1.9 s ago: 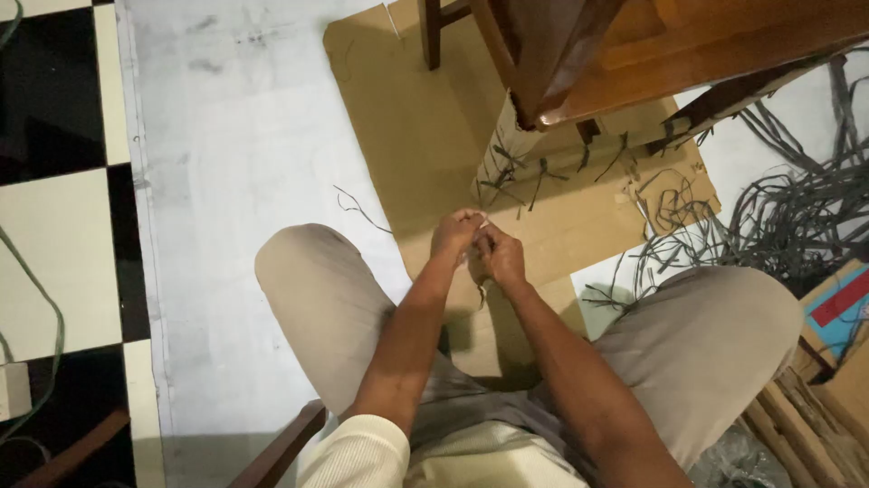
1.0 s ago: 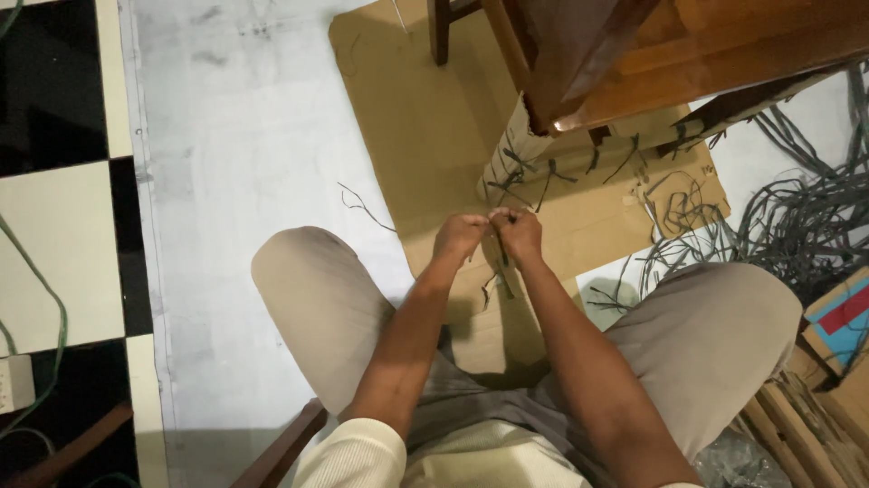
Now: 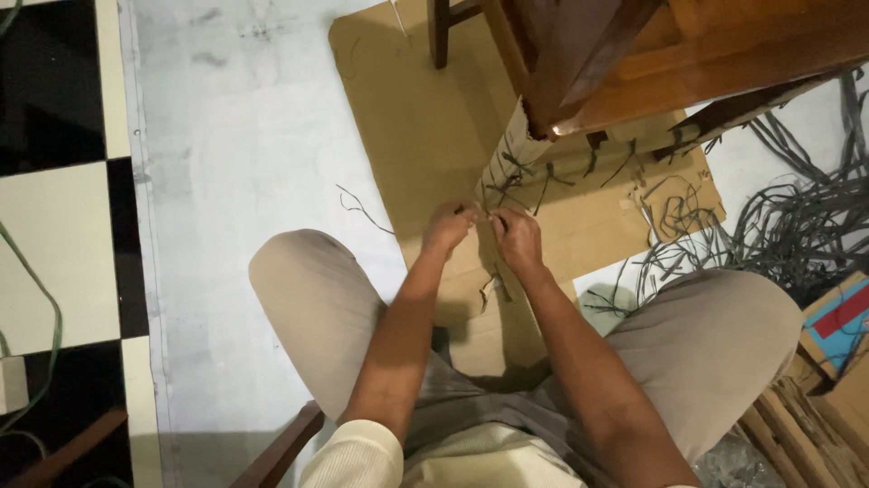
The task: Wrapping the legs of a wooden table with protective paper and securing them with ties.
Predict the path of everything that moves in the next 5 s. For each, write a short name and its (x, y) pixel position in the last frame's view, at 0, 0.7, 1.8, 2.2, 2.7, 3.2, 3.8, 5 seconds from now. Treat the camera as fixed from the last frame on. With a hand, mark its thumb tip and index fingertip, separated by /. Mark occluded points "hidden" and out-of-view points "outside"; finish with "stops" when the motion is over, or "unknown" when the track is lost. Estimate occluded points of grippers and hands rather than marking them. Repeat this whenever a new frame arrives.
left hand: (473, 210)/(475, 216) (484, 207)/(486, 207) (462, 207)/(456, 206) (459, 198)/(454, 199) (460, 200)/(455, 203) (483, 218)/(471, 222) (471, 196)/(467, 201) (474, 207)/(471, 209)
right hand: (493, 217)/(493, 211) (498, 213)/(503, 217) (513, 209)/(511, 202) (517, 209)/(515, 204) (506, 222)/(501, 213) (492, 217)/(487, 203) (488, 218)/(488, 208) (489, 216)/(493, 210)

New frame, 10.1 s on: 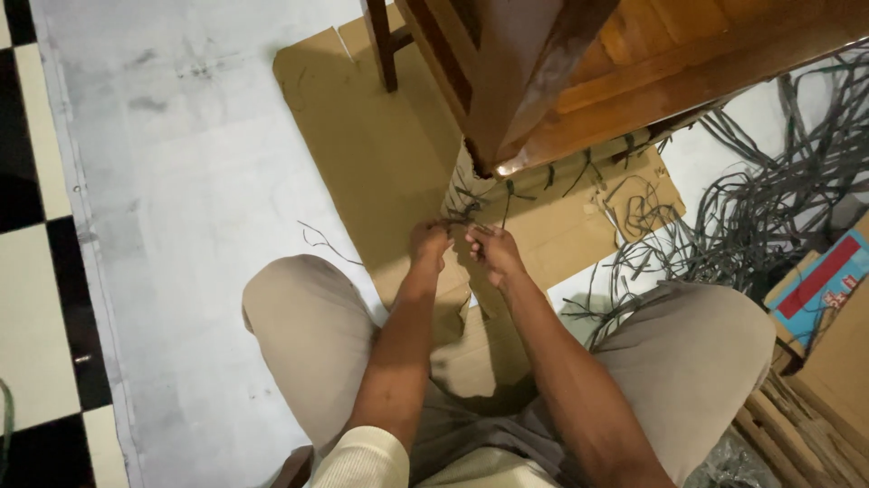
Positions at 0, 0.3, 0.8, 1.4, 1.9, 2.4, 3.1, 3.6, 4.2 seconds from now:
dark raffia tie: (459, 222) (459, 219) (467, 221) (481, 215) stops
dark raffia tie: hidden hidden hidden hidden (599, 280) (623, 270) (550, 264) (532, 261) (495, 242)
left hand: (446, 221)/(449, 222) (444, 222)/(452, 219) (458, 241)/(451, 230) (523, 267)/(523, 267) (554, 285)/(551, 281) (549, 283)/(549, 282) (550, 252)/(550, 254) (536, 251)/(533, 253) (458, 224)/(457, 224)
right hand: (471, 231)/(470, 229) (478, 228)/(476, 223) (494, 222)/(486, 222) (564, 254)/(553, 250) (597, 290)/(611, 286) (615, 289)/(618, 276) (566, 283)/(566, 281) (542, 277)/(543, 265) (512, 259)/(506, 262)

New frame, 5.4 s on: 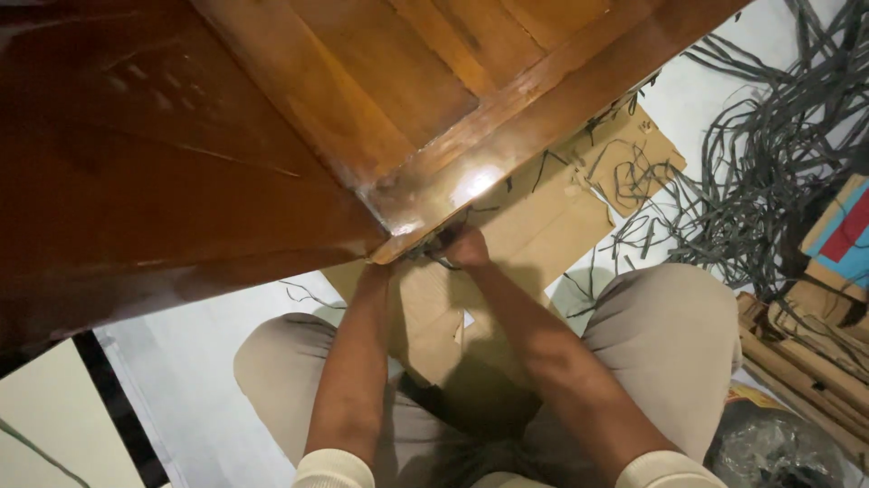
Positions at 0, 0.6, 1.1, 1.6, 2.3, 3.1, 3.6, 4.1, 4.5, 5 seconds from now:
dark raffia tie: (439, 255) (436, 251) (436, 251) (419, 256) (423, 263) (423, 257) (425, 261) (418, 254) (425, 249) (426, 254)
left hand: (405, 200)/(404, 190) (419, 216)/(405, 203) (407, 246)/(403, 246) (407, 254)/(409, 261) (423, 255)/(423, 260) (425, 264)/(421, 272) (420, 265)/(422, 260) (412, 252)/(413, 251) (408, 245)/(426, 247) (418, 258)/(420, 253)
right hand: (435, 242)/(443, 234) (433, 242)/(443, 236) (459, 248)/(455, 246) (420, 277)/(417, 272) (419, 279)/(417, 275) (425, 256)/(430, 250) (425, 260)/(423, 249) (422, 258)/(420, 249) (430, 253)/(429, 247) (432, 253)/(437, 248)

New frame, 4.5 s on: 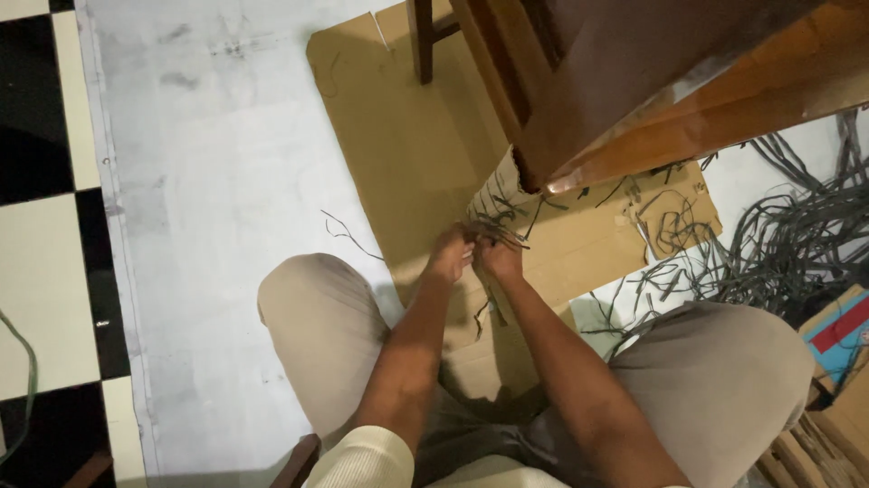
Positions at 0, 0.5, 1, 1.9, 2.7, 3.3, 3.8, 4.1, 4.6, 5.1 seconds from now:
left hand: (459, 223)/(473, 230) (469, 238)/(469, 235) (465, 231)/(461, 229) (457, 219)/(455, 219) (479, 238)/(477, 238) (480, 245)/(478, 247) (481, 247)/(475, 243) (472, 244)/(474, 244) (472, 236)/(473, 236) (467, 236)/(472, 235)
right hand: (484, 236)/(483, 230) (485, 237)/(489, 233) (493, 235)/(494, 229) (502, 240)/(505, 236) (488, 243)/(490, 244) (492, 236)/(493, 232) (490, 234)/(492, 227) (488, 237)/(487, 228) (490, 241)/(485, 227) (487, 243)/(489, 234)

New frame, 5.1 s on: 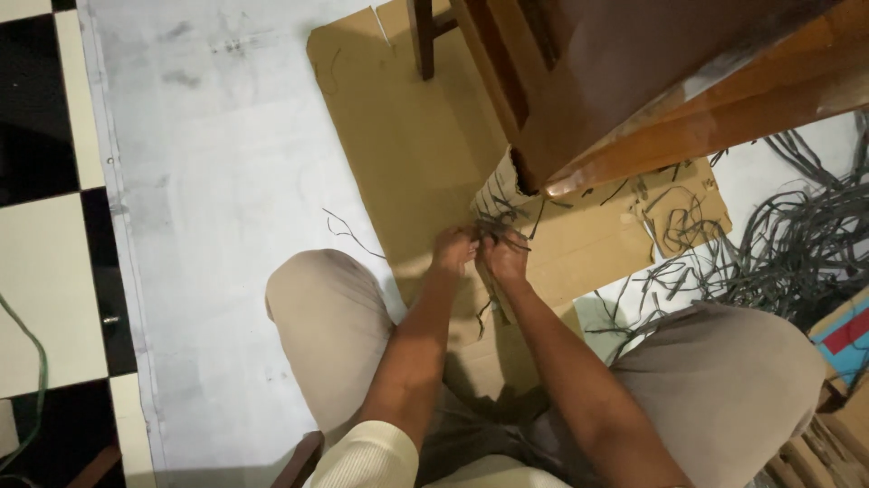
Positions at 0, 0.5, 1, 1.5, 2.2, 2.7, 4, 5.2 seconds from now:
dark raffia tie: (479, 233) (482, 234) (483, 230) (481, 231) (480, 225) (481, 225) (504, 251) (504, 251)
left hand: (469, 229)/(473, 228) (473, 231)/(480, 231) (474, 226)/(472, 230) (473, 233)/(476, 225) (468, 226)/(467, 226) (471, 222)/(469, 218) (491, 211)/(469, 170) (438, 5)/outside
right hand: (488, 236)/(491, 227) (490, 233)/(492, 228) (489, 234)/(483, 227) (487, 234)/(485, 228) (488, 227)/(485, 227) (489, 228)/(486, 226) (584, 216)/(573, 211) (494, 166)/(551, 120)

